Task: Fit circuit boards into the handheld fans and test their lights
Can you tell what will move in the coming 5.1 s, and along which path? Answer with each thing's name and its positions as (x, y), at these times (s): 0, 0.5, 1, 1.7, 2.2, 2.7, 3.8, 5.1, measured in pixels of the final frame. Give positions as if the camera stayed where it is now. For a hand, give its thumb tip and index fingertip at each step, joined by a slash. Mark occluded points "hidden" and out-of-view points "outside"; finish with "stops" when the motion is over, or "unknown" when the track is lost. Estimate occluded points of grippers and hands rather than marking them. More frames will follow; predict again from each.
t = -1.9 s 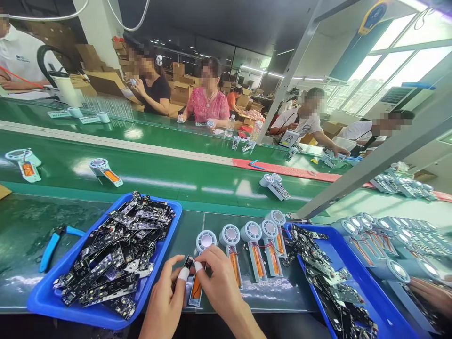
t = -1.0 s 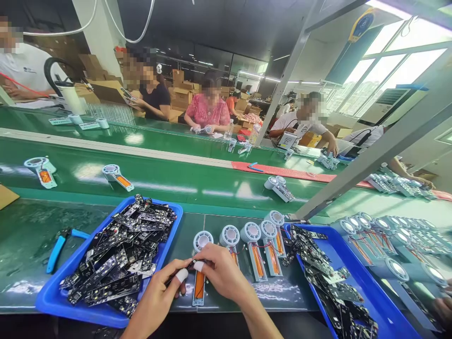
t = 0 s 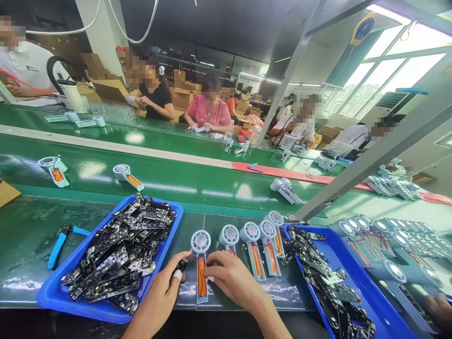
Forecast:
light blue handheld fan: (201, 260) (201, 260) (201, 260) (201, 260) (201, 260) (200, 266) (195, 261) (199, 269)
black circuit board: (179, 270) (180, 272) (178, 274) (176, 278) (179, 277) (211, 292) (214, 275) (211, 289)
left hand: (179, 271)/(191, 255) (177, 275)/(184, 256) (182, 281)/(190, 261) (184, 274)/(192, 263) (189, 273)/(192, 261) (200, 275)/(199, 265) (200, 269)/(199, 253) (193, 261)/(203, 257)
right hand: (214, 274)/(202, 278) (196, 260)/(191, 261) (200, 266)/(192, 269) (197, 264)/(187, 267) (206, 255)/(198, 259) (201, 266)/(194, 267) (206, 275)/(204, 255) (209, 275)/(208, 300)

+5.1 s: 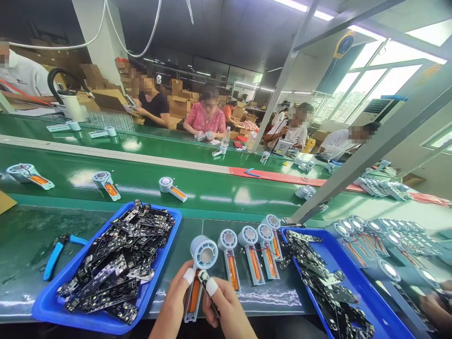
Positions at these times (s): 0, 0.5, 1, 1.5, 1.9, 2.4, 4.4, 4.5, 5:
light blue handheld fan: (198, 273) (198, 269) (199, 268) (199, 270) (201, 270) (201, 263) (196, 256) stops
black circuit board: (210, 294) (210, 291) (213, 289) (213, 294) (214, 291) (207, 282) (186, 270) stops
black circuit board: hidden hidden hidden hidden hidden hidden hidden (209, 265) (202, 284)
left hand: (192, 266)/(202, 262) (196, 272)/(196, 260) (200, 269)/(197, 260) (198, 263)/(198, 257) (201, 261)/(202, 259) (205, 272)/(197, 257) unknown
right hand: (209, 279)/(208, 306) (210, 282)/(206, 288) (216, 295)/(213, 273) (216, 302)/(213, 278) (220, 302)/(217, 278) (210, 293)/(209, 264) (244, 264)/(235, 257) (237, 261)/(232, 256) (235, 265)/(230, 267)

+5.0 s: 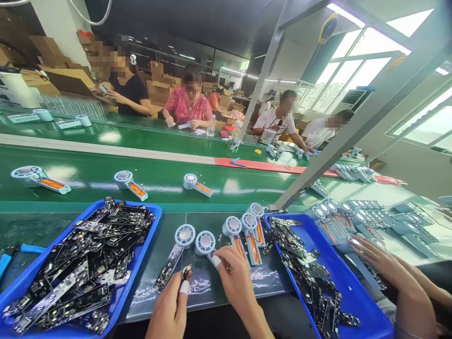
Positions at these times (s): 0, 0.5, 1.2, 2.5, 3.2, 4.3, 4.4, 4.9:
light blue handheld fan: (212, 256) (202, 272) (200, 275) stops
black circuit board: (184, 280) (190, 288) (182, 281) (188, 277) (189, 280) (185, 283) (187, 284) (182, 286)
left hand: (185, 283)/(192, 271) (202, 283)/(199, 270) (191, 274)/(196, 268) (185, 288)/(196, 282) (184, 289)/(197, 280) (185, 284)/(192, 281) (189, 286)/(195, 282) (188, 279)/(191, 284)
right hand: (218, 257)/(212, 260) (211, 261)/(206, 272) (204, 276)/(194, 268) (202, 273)/(196, 278) (241, 268)/(229, 274) (202, 285)/(193, 267) (203, 288)/(192, 269) (203, 281)/(189, 280)

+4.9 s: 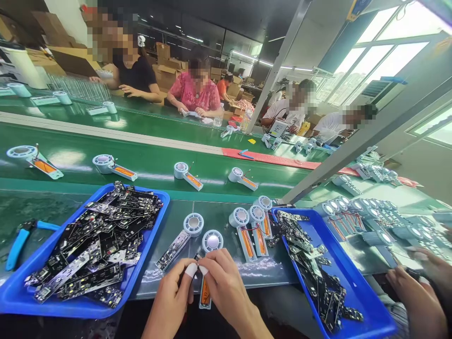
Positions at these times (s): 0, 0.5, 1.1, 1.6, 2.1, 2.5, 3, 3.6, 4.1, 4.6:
black circuit board: (189, 270) (187, 275) (183, 273) (187, 269) (191, 271) (188, 279) (188, 276) (186, 277) stops
left hand: (196, 264)/(198, 268) (192, 275)/(196, 261) (194, 268)/(198, 260) (195, 266)/(199, 262) (198, 269)/(202, 264) (196, 265)/(198, 260) (190, 272)/(193, 258) (183, 278)/(193, 256) (189, 278)/(196, 264) (191, 277)/(198, 263)
right hand: (210, 267)/(197, 265) (212, 264)/(200, 265) (209, 261)/(200, 261) (206, 262)/(198, 268) (208, 265)/(202, 274) (217, 260)/(206, 254) (215, 289)/(202, 292) (205, 265)/(201, 263) (209, 268)/(201, 269) (208, 266)/(201, 270)

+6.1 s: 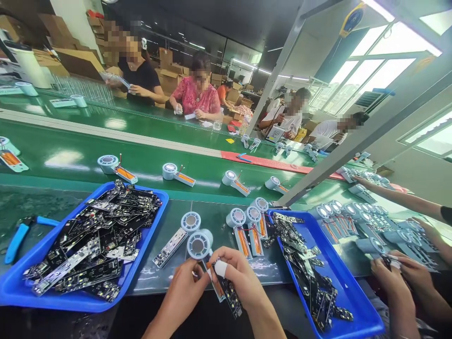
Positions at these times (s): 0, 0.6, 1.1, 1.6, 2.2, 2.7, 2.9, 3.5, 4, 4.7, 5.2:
light blue handheld fan: (206, 263) (208, 257) (205, 255) (199, 251) (204, 258) (211, 256) (208, 257) (208, 251) (220, 245) (224, 241) (222, 240)
black circuit board: (230, 294) (227, 293) (225, 288) (231, 263) (215, 276) (221, 273) (218, 273) (214, 273) (216, 261) (221, 253) (220, 253)
left hand: (213, 267)/(211, 270) (206, 257)/(210, 244) (209, 259)/(210, 241) (203, 253)/(201, 241) (201, 252)/(209, 247) (210, 262)/(209, 246) (204, 258)/(204, 248) (204, 259)/(202, 243) (213, 252)/(211, 240) (177, 262)/(178, 249) (177, 263)/(180, 250)
right hand: (214, 264)/(211, 264) (218, 267)/(216, 260) (219, 270)/(217, 263) (227, 259)/(225, 249) (206, 278)/(215, 297) (220, 262)/(222, 288) (215, 276)/(212, 268) (213, 281)/(215, 250) (215, 280)/(231, 247) (223, 271)/(220, 249) (223, 270)/(219, 251)

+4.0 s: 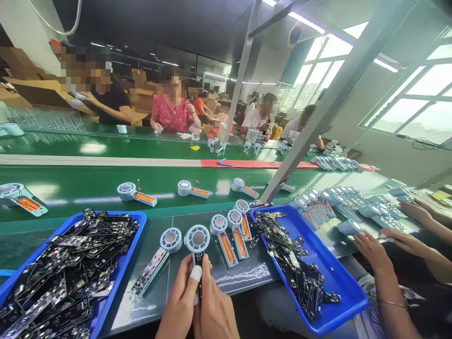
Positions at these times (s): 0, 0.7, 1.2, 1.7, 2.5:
black circuit board: (150, 272) (158, 278) (158, 277) (161, 274) (162, 271)
black circuit board: (198, 275) (206, 266) stops
left hand: (193, 267)/(194, 255) (158, 286)/(158, 272) (159, 288)/(161, 272) (163, 284)/(164, 265) (159, 285)/(164, 266)
right hand: (199, 297)/(209, 258) (211, 284)/(204, 261) (210, 283)/(204, 264) (205, 278)/(204, 257) (206, 276)/(203, 258)

